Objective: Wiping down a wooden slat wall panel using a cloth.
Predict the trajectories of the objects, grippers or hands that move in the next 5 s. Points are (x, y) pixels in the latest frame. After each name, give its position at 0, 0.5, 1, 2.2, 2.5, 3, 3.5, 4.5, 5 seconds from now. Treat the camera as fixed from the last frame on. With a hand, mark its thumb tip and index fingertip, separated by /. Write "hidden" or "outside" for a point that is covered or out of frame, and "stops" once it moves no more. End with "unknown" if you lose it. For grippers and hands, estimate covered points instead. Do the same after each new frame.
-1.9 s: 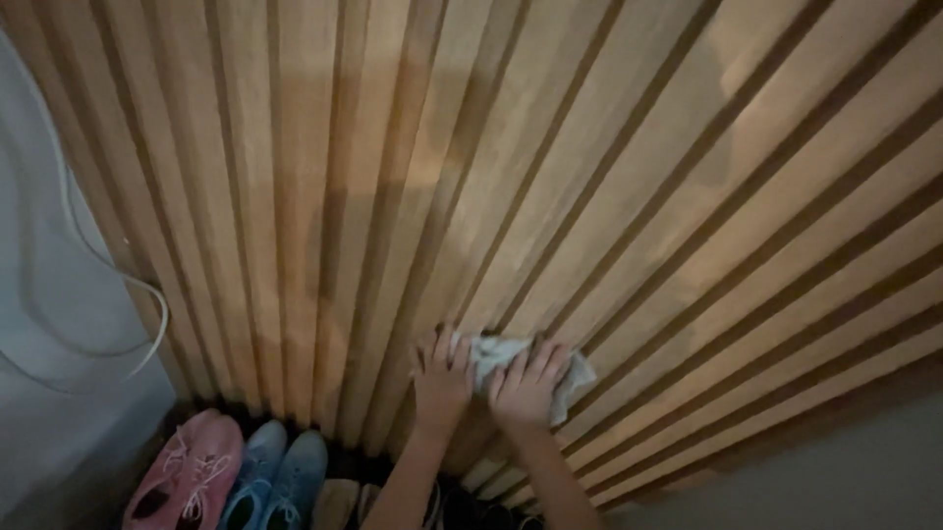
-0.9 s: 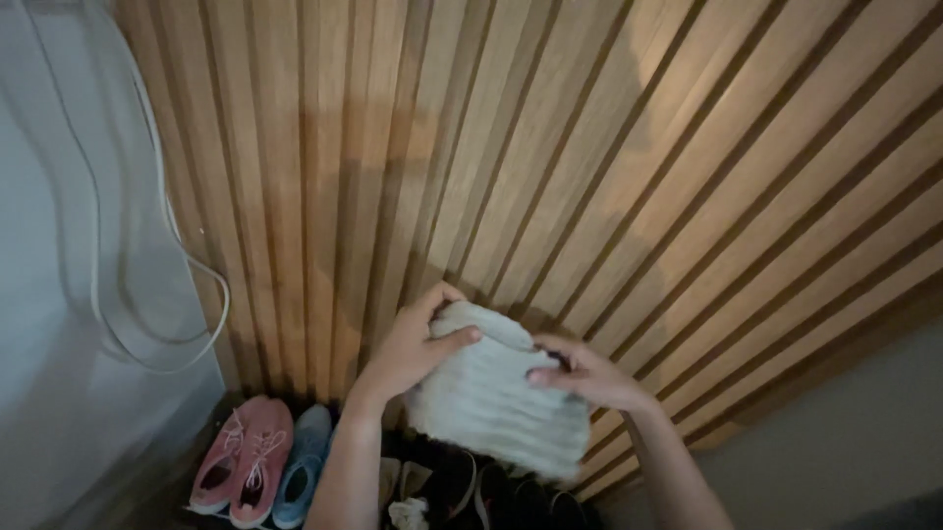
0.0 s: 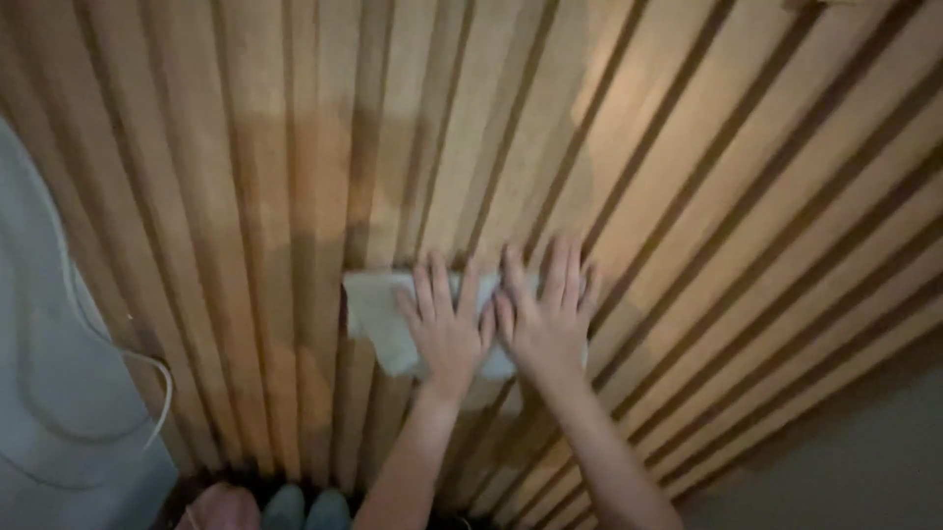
light gray cleaning cloth: (464, 321) (456, 403) (477, 160) (410, 162) (394, 49) (359, 285) (365, 309) (288, 278) (292, 367)
left hand: (492, 300)/(479, 258) (430, 403)/(428, 374) (494, 132)/(489, 71) (394, 146)/(362, 114) (383, 51)/outside (345, 282)/(305, 252) (348, 302)/(304, 288) (276, 293)/(222, 261) (270, 390)/(231, 368)
right hand: (498, 289)/(505, 244) (492, 391)/(498, 382) (521, 137)/(529, 89) (466, 155)/(453, 128) (365, 54)/outside (340, 307)/(356, 259) (386, 343)/(368, 317) (271, 298)/(260, 244) (309, 380)/(306, 366)

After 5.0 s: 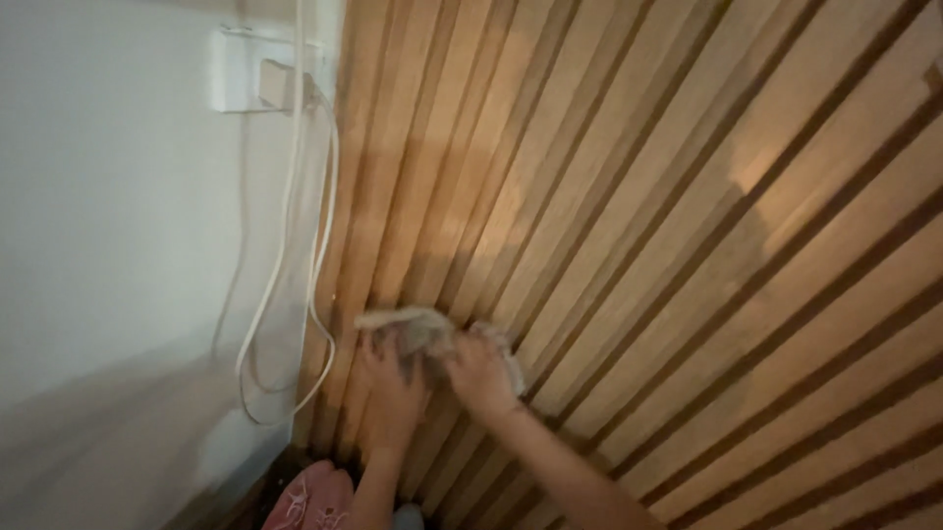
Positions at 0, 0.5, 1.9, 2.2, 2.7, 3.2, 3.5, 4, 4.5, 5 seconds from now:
light gray cleaning cloth: (439, 346) (466, 124) (693, 192) (652, 248) (552, 386) (867, 244) (776, 334) (628, 437) outside (734, 461)
left hand: (419, 360)/(396, 332) (456, 128)/(419, 74) (698, 219)/(720, 178) (649, 268)/(673, 239) (541, 408)/(556, 368) (814, 258)/(842, 212) (730, 339)/(754, 305) (613, 447)/(604, 408) (910, 300)/(930, 243) (710, 458)/(708, 423)
right hand: (449, 361)/(448, 349) (466, 154)/(471, 92) (703, 226)/(735, 179) (649, 284)/(679, 245) (567, 399)/(551, 378) (829, 244)/(897, 201) (751, 337)/(782, 300) (642, 464)/(631, 443) (924, 311)/outside (720, 459)/(738, 430)

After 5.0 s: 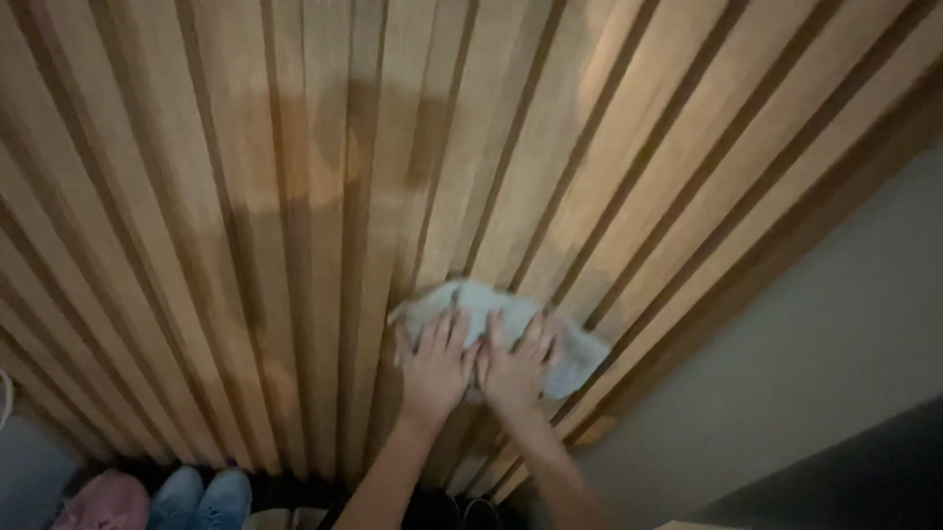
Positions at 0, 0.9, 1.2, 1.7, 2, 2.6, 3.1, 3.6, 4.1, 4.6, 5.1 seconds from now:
light gray cleaning cloth: (497, 336) (661, 136) (588, 276) (506, 394) (594, 218) (583, 269) (509, 406) (555, 178) (517, 321) (483, 369) (481, 182)
left hand: (480, 341)/(467, 309) (683, 175)/(709, 112) (610, 307)/(615, 257) (504, 415)/(500, 396) (587, 238)/(603, 197) (569, 282)/(560, 233) (486, 416)/(485, 391) (531, 187)/(503, 162) (487, 315)/(474, 293) (460, 375)/(452, 359) (451, 170)/(436, 114)
right hand: (486, 338)/(490, 306) (673, 195)/(716, 156) (604, 312)/(645, 285) (507, 412)/(522, 392) (599, 242)/(643, 212) (582, 271)/(622, 240) (522, 412)/(535, 394) (552, 173)/(580, 117) (511, 321)/(538, 289) (510, 387)/(507, 367) (456, 182)/(488, 117)

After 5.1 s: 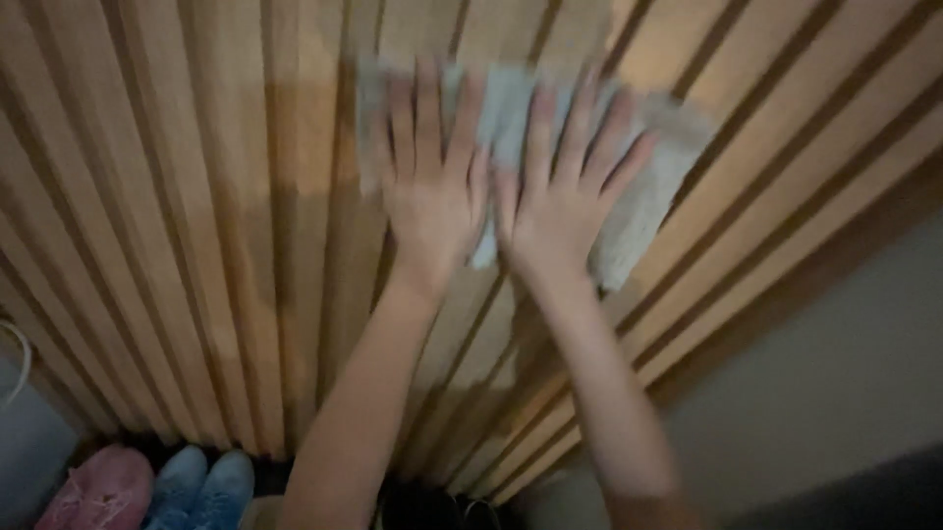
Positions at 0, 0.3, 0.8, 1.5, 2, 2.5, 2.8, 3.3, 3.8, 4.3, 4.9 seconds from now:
light gray cleaning cloth: (523, 159) (468, 314) (461, 327) (426, 229) (394, 363) (347, 35) (347, 240) (352, 323) (260, 14) (288, 305) (76, 7)
left hand: (492, 143)/(483, 76) (436, 292)/(423, 263) (425, 329)/(417, 292) (391, 245)/(378, 194) (360, 390)/(352, 348) (346, 69)/outside (349, 266)/(339, 227) (315, 345)/(298, 313) (289, 62)/outside (285, 320)/(259, 278) (117, 25)/outside
right hand: (494, 158)/(539, 86) (441, 317)/(466, 277) (465, 322)/(449, 318) (400, 239)/(407, 186) (407, 382)/(396, 349) (322, 54)/outside (356, 257)/(322, 217) (375, 322)/(332, 315) (247, 43)/outside (290, 321)/(269, 282) (111, 20)/outside

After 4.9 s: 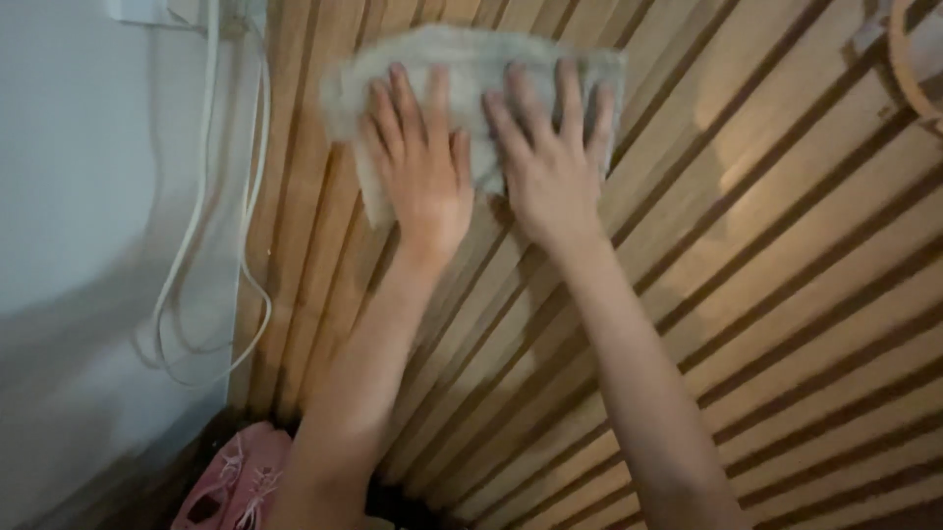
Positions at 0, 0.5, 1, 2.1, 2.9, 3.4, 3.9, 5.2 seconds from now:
light gray cleaning cloth: (471, 115) (434, 214) (419, 271) (451, 327) (586, 416) (662, 300) (590, 354) (814, 285)
left hand: (465, 122)/(441, 69) (417, 245)/(388, 201) (384, 287)/(349, 238) (418, 365)/(393, 311) (549, 373)/(561, 354) (678, 300)/(708, 268) (606, 357)/(625, 319) (779, 260)/(818, 212)
right hand: (503, 132)/(485, 79) (420, 236)/(428, 185) (411, 289)/(397, 266) (451, 341)/(432, 315) (652, 403)/(666, 388) (702, 304)/(750, 269) (614, 364)/(644, 338) (914, 264)/(941, 228)

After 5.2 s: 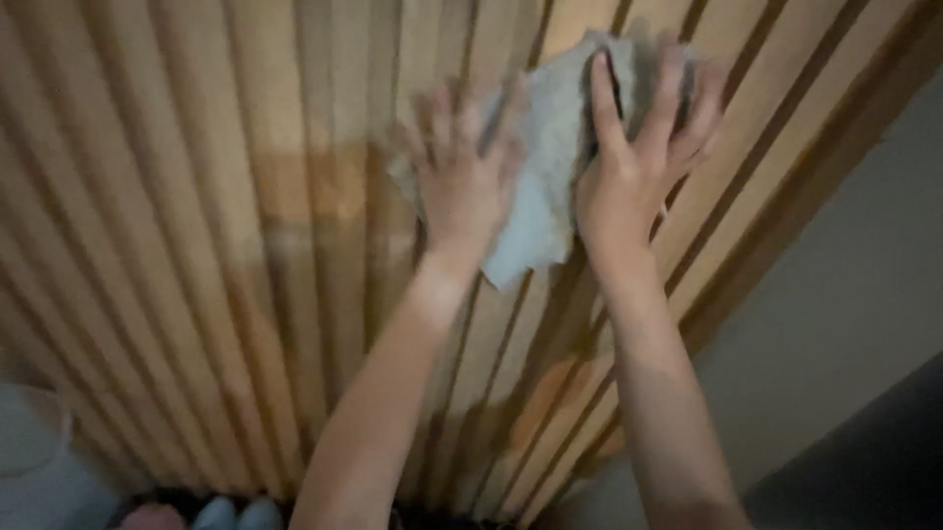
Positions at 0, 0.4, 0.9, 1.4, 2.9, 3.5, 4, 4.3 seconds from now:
light gray cleaning cloth: (545, 155) (524, 144) (492, 323) (601, 151) (553, 181) (520, 253) (523, 221) (491, 358)
left hand: (522, 143)/(516, 85) (540, 187)/(539, 133) (487, 361)/(494, 325) (616, 164)/(638, 114) (558, 193)/(559, 152) (514, 241)/(516, 194) (477, 209)/(481, 152) (445, 346)/(451, 322)
right hand: (604, 99)/(591, 56) (542, 128)/(576, 62) (511, 336)/(507, 306) (642, 143)/(679, 95) (563, 179)/(585, 141) (539, 249)/(555, 223) (498, 203)/(520, 162) (498, 352)/(489, 322)

